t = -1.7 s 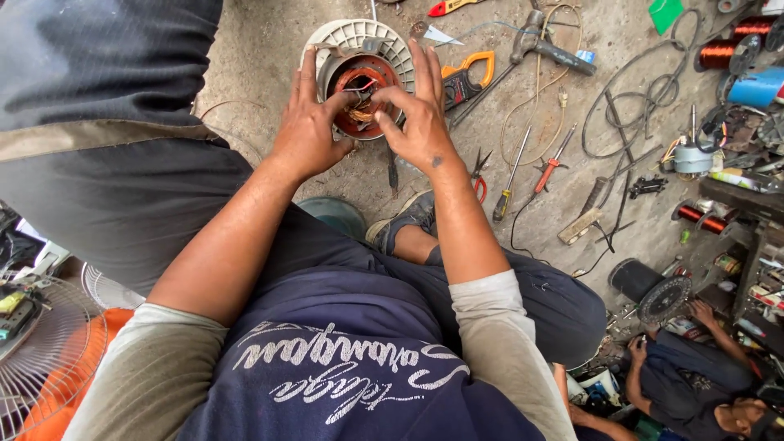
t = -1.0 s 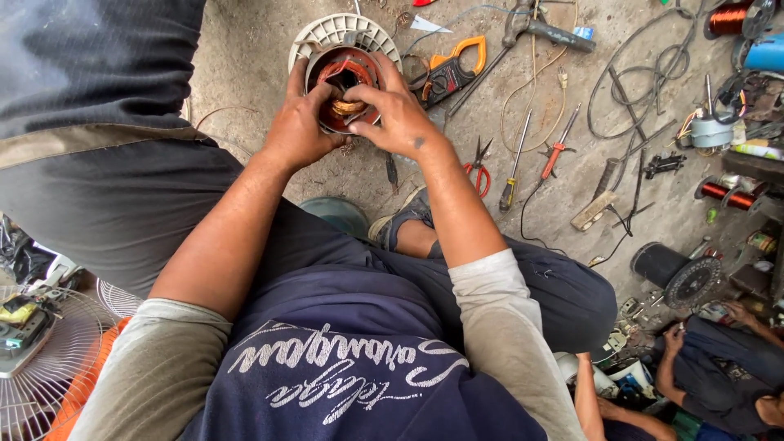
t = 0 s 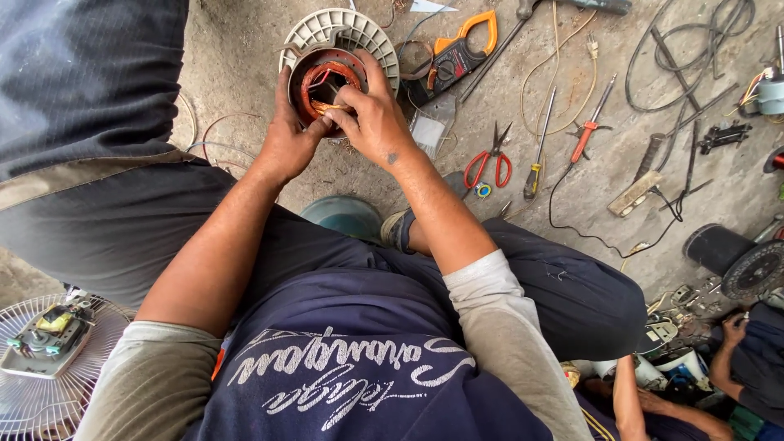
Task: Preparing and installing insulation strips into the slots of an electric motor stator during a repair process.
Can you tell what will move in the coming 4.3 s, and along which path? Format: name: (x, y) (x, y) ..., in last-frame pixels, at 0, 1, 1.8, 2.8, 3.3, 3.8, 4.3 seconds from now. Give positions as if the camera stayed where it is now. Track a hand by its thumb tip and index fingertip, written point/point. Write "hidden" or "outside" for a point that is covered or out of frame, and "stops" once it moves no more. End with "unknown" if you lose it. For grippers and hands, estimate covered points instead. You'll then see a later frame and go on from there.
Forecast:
motor stator in metal housing: (328, 88) (336, 96) (340, 96) (341, 98) (341, 97) (335, 98) (329, 104)
left hand: (327, 121)/(283, 71) (340, 149)/(285, 69) (344, 152)/(285, 74) (343, 111)/(329, 105) (344, 127)/(326, 110) (327, 141)/(329, 119) (318, 124)/(266, 104)
right hand: (330, 116)/(345, 113) (342, 125)/(341, 106) (350, 108)/(358, 101) (367, 131)/(371, 97) (366, 130)/(374, 93) (350, 147)/(345, 113) (347, 148)/(362, 99)

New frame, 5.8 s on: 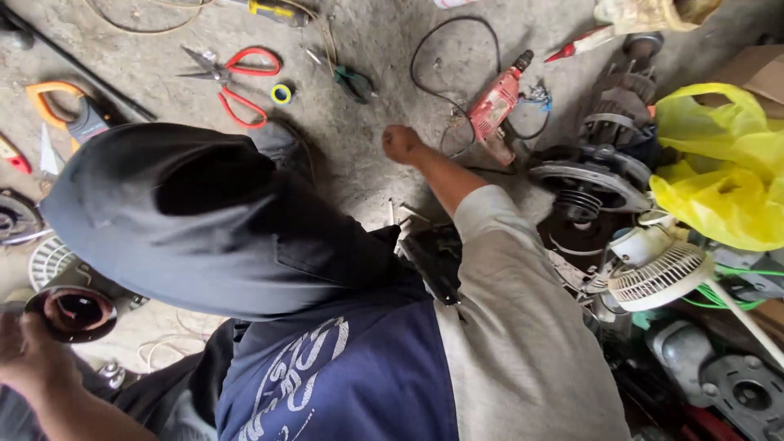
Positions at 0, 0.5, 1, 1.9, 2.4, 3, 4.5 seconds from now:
motor stator in metal housing: (76, 311) (76, 311) (76, 311) (134, 281) (125, 288) (123, 290) (132, 288)
small metal hammer: (225, 188) (225, 188) (225, 188) (90, 164) (97, 340) (108, 329) (135, 308)
right hand: (389, 143)/(388, 142) (315, 156)/(316, 159) (279, 181)/(274, 184) (173, 115)/(152, 100) (142, 294)/(144, 285) (156, 283)/(157, 273) (187, 267)/(187, 258)

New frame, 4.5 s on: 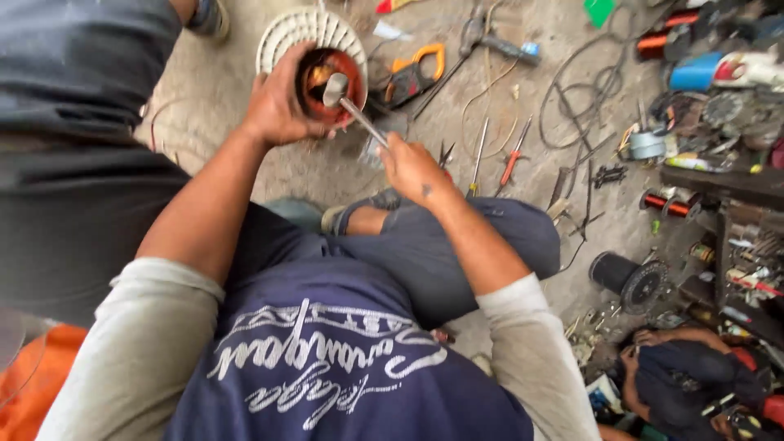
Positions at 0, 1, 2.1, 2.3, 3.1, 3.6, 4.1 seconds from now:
small metal hammer: (356, 114) (429, 87) hidden hidden hidden hidden hidden
left hand: (331, 135)/(310, 44) (321, 141)/(306, 42) (308, 101)/(315, 34) (300, 88)/(313, 49) (326, 117)/(322, 103) (348, 121)/(341, 91) (312, 115)/(327, 112)
right hand: (384, 154)/(393, 155) (427, 128)/(428, 136) (351, 116)/(353, 114) (371, 108)/(372, 102) (361, 110)/(369, 90) (363, 96)/(359, 77) (367, 121)/(381, 126)

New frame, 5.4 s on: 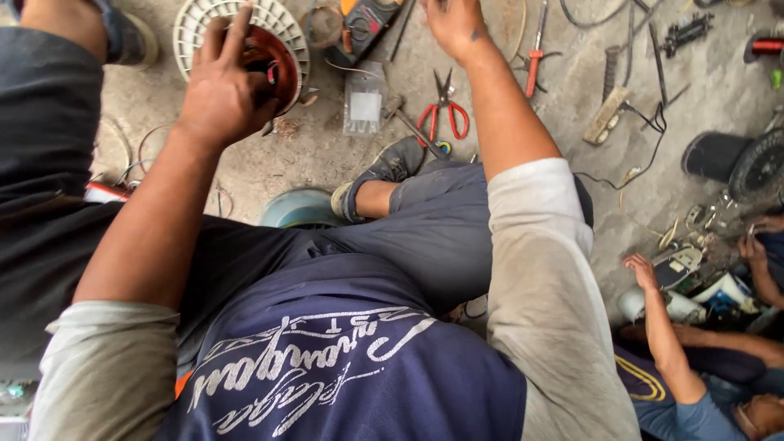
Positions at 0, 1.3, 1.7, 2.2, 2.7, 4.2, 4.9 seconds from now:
motor stator in metal housing: (260, 74) (223, 60) (237, 68) (255, 71) (266, 75) (259, 74) (258, 74)
yellow and black screwdriver: hidden (470, 94) (431, 93) (358, 127) (349, 122) (337, 134) (335, 135)
left hand: (269, 94)/(269, 79) (210, 23)/(197, 13) (227, 32)/(218, 20) (247, 32)/(239, 17) (261, 32)/(253, 25) (238, 18)/(240, 33) (233, 22)/(232, 34)
right hand: outside/(426, 4) (484, 132)/(494, 121) (477, 148)/(464, 103) (403, 160)/(394, 144) (397, 154)/(386, 141) (386, 175)/(361, 139) (377, 170)/(359, 136)

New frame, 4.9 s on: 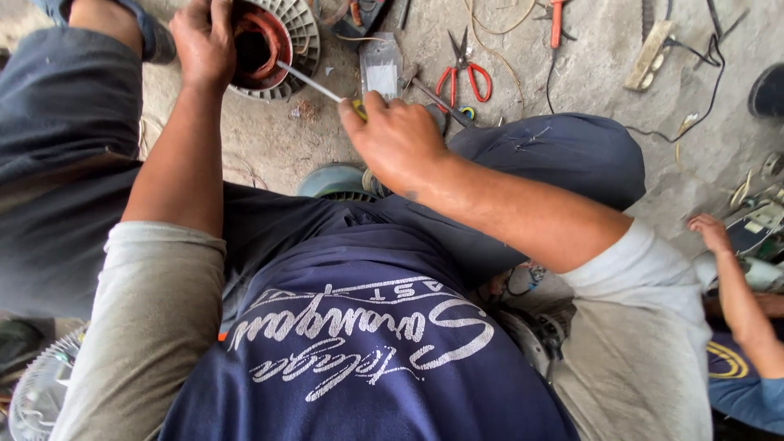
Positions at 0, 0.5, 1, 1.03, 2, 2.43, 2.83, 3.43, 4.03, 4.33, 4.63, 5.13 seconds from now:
motor stator in metal housing: (255, 49) (253, 49) (248, 49) (246, 52) (248, 62) (256, 61) (258, 59) (257, 71) (260, 73) (250, 67) (258, 69) (262, 68)
yellow and black screwdriver: (331, 96) (318, 103) (286, 116) (284, 118) hidden hidden hidden hidden (456, 60) (410, 59) (327, 56) (327, 56)
left hand: outside/(226, 13) outside/(227, 13) outside/(226, 6) outside/(226, 8) (219, 5)/(225, 3) (224, 10)/(223, 2) (229, 10)/(229, 11) (235, 34)/(239, 31) (270, 79)/(213, 14) (250, 74)/(212, 21) (258, 73)/(214, 21) (257, 76)/(222, 24)
right hand: (374, 124)/(351, 89) (381, 134)/(353, 103) (375, 142)/(344, 113) (373, 143)/(344, 115) (241, 24)/(223, 15) unknown

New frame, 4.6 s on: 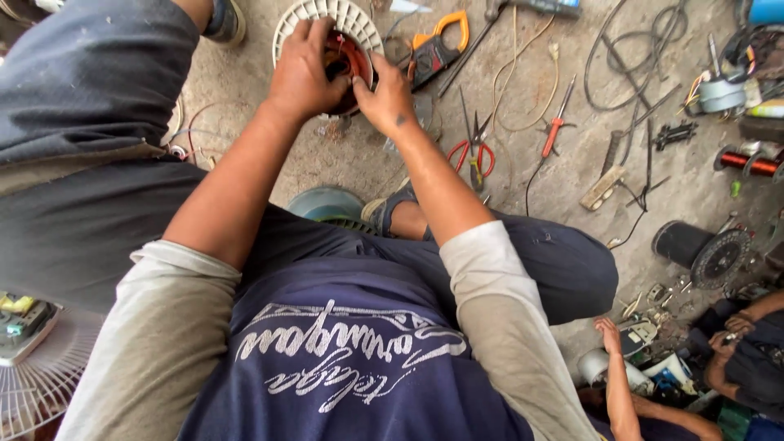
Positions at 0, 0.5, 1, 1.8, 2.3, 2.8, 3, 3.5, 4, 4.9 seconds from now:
motor stator in metal housing: (337, 74) (338, 73) (340, 72) (378, 125) (452, 176) (471, 191) (465, 194) (450, 202) (454, 209) (481, 185)
left hand: (340, 79)/(326, 18) (333, 79)/(328, 22) (307, 113)/(280, 87) (338, 67)/(385, 76) (420, 123)/(450, 125) (425, 139)/(470, 190) (426, 155)/(471, 207) (416, 145)/(471, 167) (426, 150)/(466, 136) (422, 136)/(455, 187)
right hand: (359, 81)/(366, 52) (368, 82)/(370, 52) (383, 82)/(395, 56) (417, 148)/(415, 97) (492, 203)/(495, 160) (522, 176)/(505, 152) (522, 168)/(500, 164) (531, 251)/(517, 214) (554, 302)/(533, 274) (590, 174)/(567, 181)

